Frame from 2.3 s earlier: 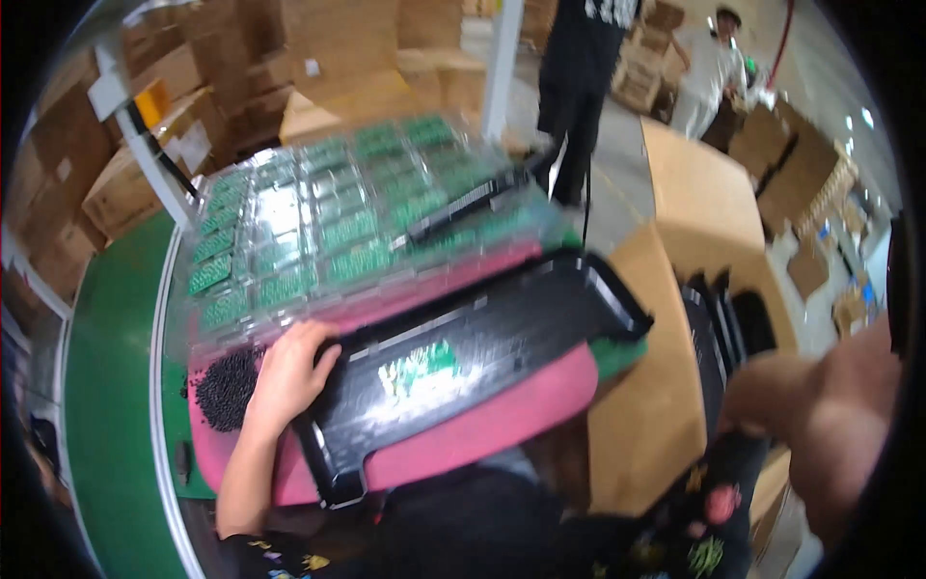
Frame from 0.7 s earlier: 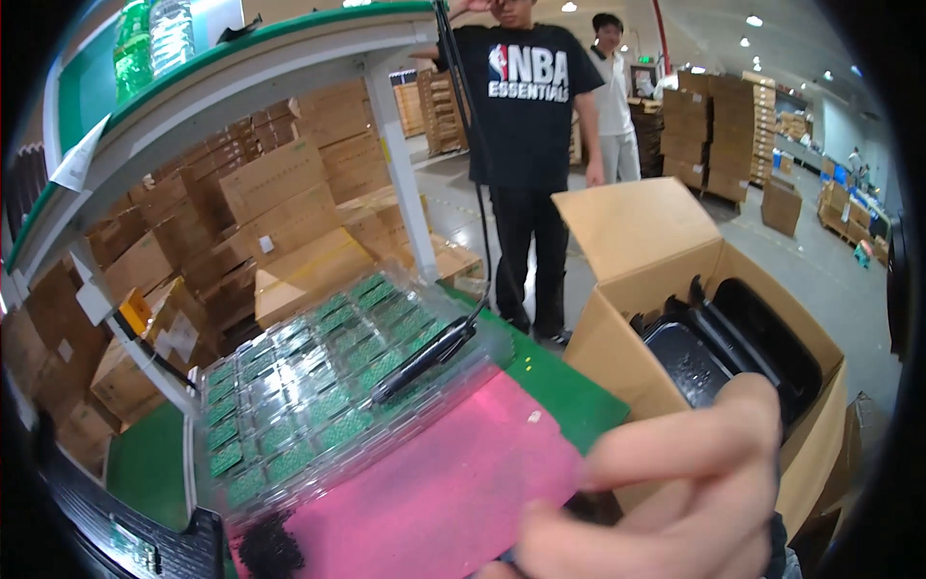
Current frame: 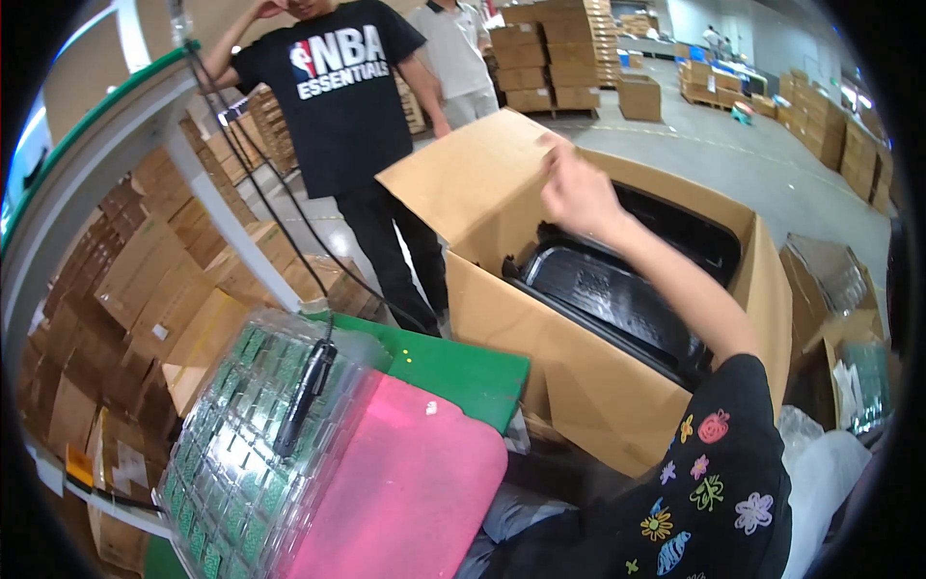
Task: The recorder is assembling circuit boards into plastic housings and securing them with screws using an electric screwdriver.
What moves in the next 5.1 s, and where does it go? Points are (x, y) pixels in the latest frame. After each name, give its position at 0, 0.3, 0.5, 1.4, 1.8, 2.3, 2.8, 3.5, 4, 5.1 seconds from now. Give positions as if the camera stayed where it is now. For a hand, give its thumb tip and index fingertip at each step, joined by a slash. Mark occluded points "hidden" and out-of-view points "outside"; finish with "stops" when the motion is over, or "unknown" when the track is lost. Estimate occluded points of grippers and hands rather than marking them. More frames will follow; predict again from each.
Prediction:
black plastic housing: (608, 301) (608, 301) (582, 296) (414, 475) (402, 499) (417, 475) (434, 509) stops
green circuit board: hidden hidden hidden hidden hidden hidden (217, 541) (369, 503) (387, 524) (377, 525)
right hand: (558, 186)/(551, 153) (614, 232)/(624, 209) (608, 262)/(610, 252) (405, 432)/(412, 405) (371, 485)/(373, 463) (353, 509)/(349, 487) (300, 549)/(251, 510) (400, 495)/(360, 460) (424, 509)/(385, 489) (284, 407)/(301, 388)

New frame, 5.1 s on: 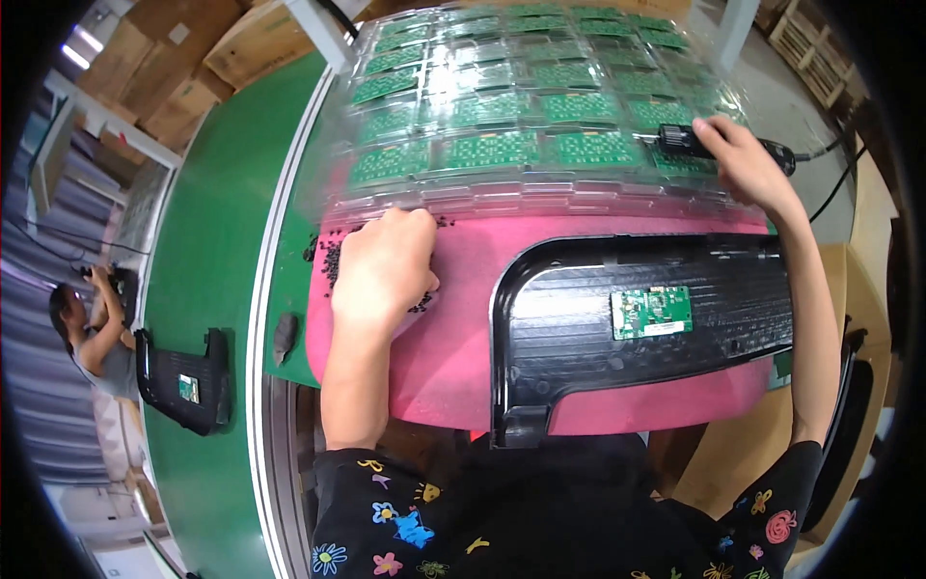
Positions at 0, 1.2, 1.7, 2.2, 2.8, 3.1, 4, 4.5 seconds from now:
black electric screwdriver: (723, 148) (782, 251) (803, 297) (788, 307) (794, 281) (808, 240) (789, 217) (768, 315)
left hand: (423, 273)/(418, 243) (614, 284)/(621, 269) (623, 296)/(633, 270) (612, 304)/(626, 273) (613, 300)/(623, 280) (608, 305)/(619, 290) (599, 305)/(597, 308) (612, 305)/(613, 292)
right hand: (697, 122)/(705, 129) (856, 221)/(802, 151) unknown

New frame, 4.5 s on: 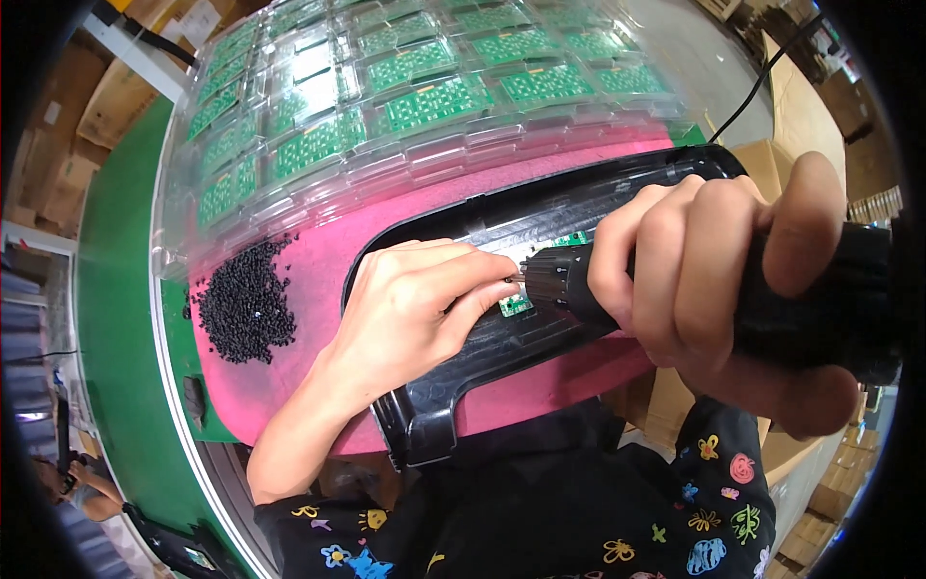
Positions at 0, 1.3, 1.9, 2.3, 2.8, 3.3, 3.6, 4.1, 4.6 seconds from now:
black electric screwdriver: (716, 289) (684, 223) (674, 187) (669, 176) (669, 175) (716, 269) (705, 244) (668, 266) (719, 295)
left hand: (508, 290)/(505, 275) (487, 271)/(483, 254) (479, 259)/(458, 256) (459, 274)/(463, 253) (475, 273)/(471, 260) (505, 288)/(503, 265) (501, 277)/(490, 266) (492, 267)/(468, 272) (514, 303)/(502, 282)
right hand: (835, 368)/(778, 224) (763, 279)/(622, 146) (627, 240)/(568, 145) (584, 241)/(548, 152) (621, 256)/(542, 136) (817, 387)/(700, 203) (723, 342)/(610, 204) (546, 399)/(543, 270) (826, 439)/(763, 257)

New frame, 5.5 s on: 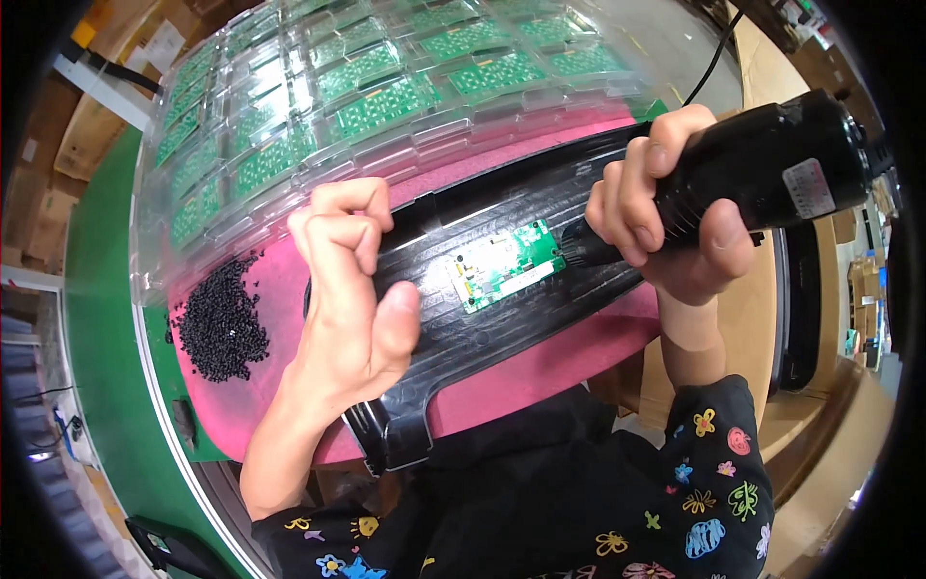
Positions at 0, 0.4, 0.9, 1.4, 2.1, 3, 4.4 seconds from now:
black plastic housing: (528, 297) (528, 292) (525, 283) (546, 244) hidden hidden (131, 480)
black plastic housing: hidden hidden hidden hidden (762, 286) (824, 259) (502, 291)
green circuit board: (506, 266) (506, 266) (522, 266) (482, 271) hidden hidden (135, 482)
black electric screwdriver: (716, 181) (715, 165) (609, 90) (550, 39) stops
left hand: (430, 286)/(377, 245) (372, 240)/(358, 212) (401, 247)/(398, 215) (327, 274)/(334, 246) (135, 260)/(128, 241) (74, 374)/(74, 362) (371, 252)/(351, 242)
right hand: (736, 216)/(652, 150) (659, 213)/(612, 153) (635, 33)/(616, 44) (805, 119)/(822, 86) (752, 271)/(775, 268) (845, 217)/(848, 235) outside

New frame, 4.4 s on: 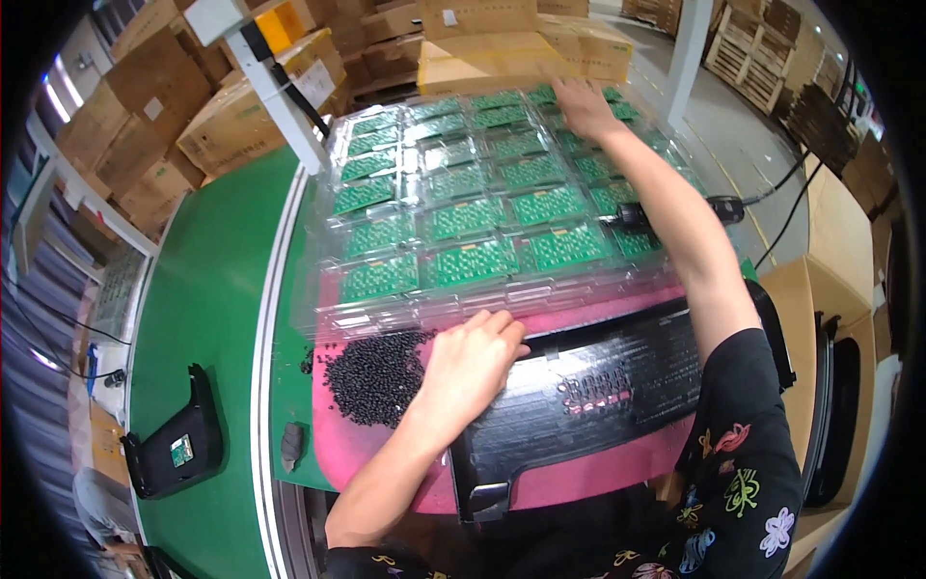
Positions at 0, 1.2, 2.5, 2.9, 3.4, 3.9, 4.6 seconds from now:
black electric screwdriver: (677, 214) (677, 214) (656, 198) (750, 186) (742, 305) (731, 337) (738, 375)
left hand: (525, 352)/(512, 340) (538, 416)/(546, 369) (483, 333)/(477, 316) (516, 340)/(506, 313) (606, 388)/(618, 360) (596, 395)/(602, 380) (591, 383)/(604, 375)
right hand: (566, 104)/(540, 67) (621, 403)/(620, 357) (605, 191)/(625, 176) (697, 218)/(730, 143) (800, 248)/(766, 243) (807, 338)/(758, 305) (819, 403)/(807, 328)

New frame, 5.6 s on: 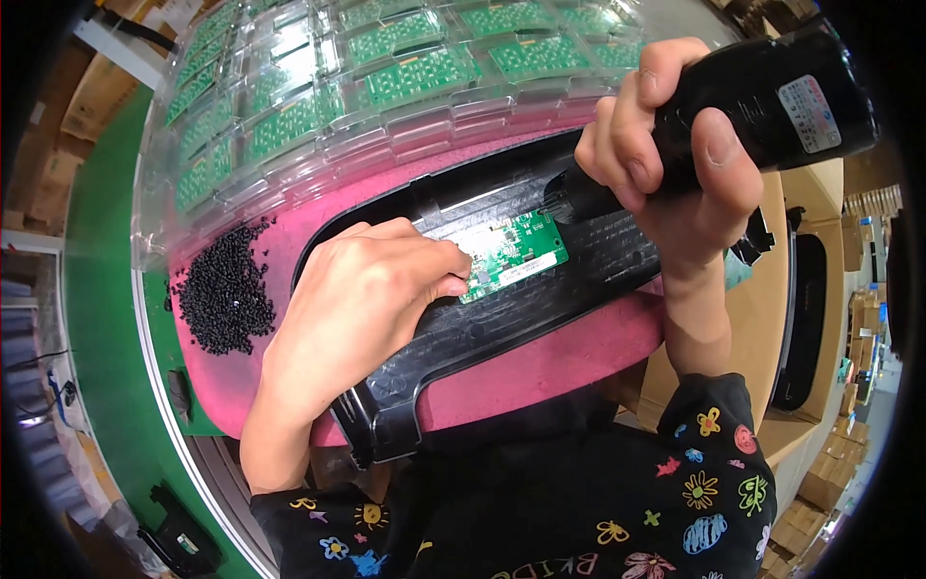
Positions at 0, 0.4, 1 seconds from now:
black electric screwdriver: (709, 127) (670, 100) (671, 216)
left hand: (452, 288)/(454, 267) (435, 276)/(442, 265) (472, 275)/(467, 257)
right hand: (733, 129)/(645, 81) (648, 99)/(583, 79) (875, 306)/(794, 117)

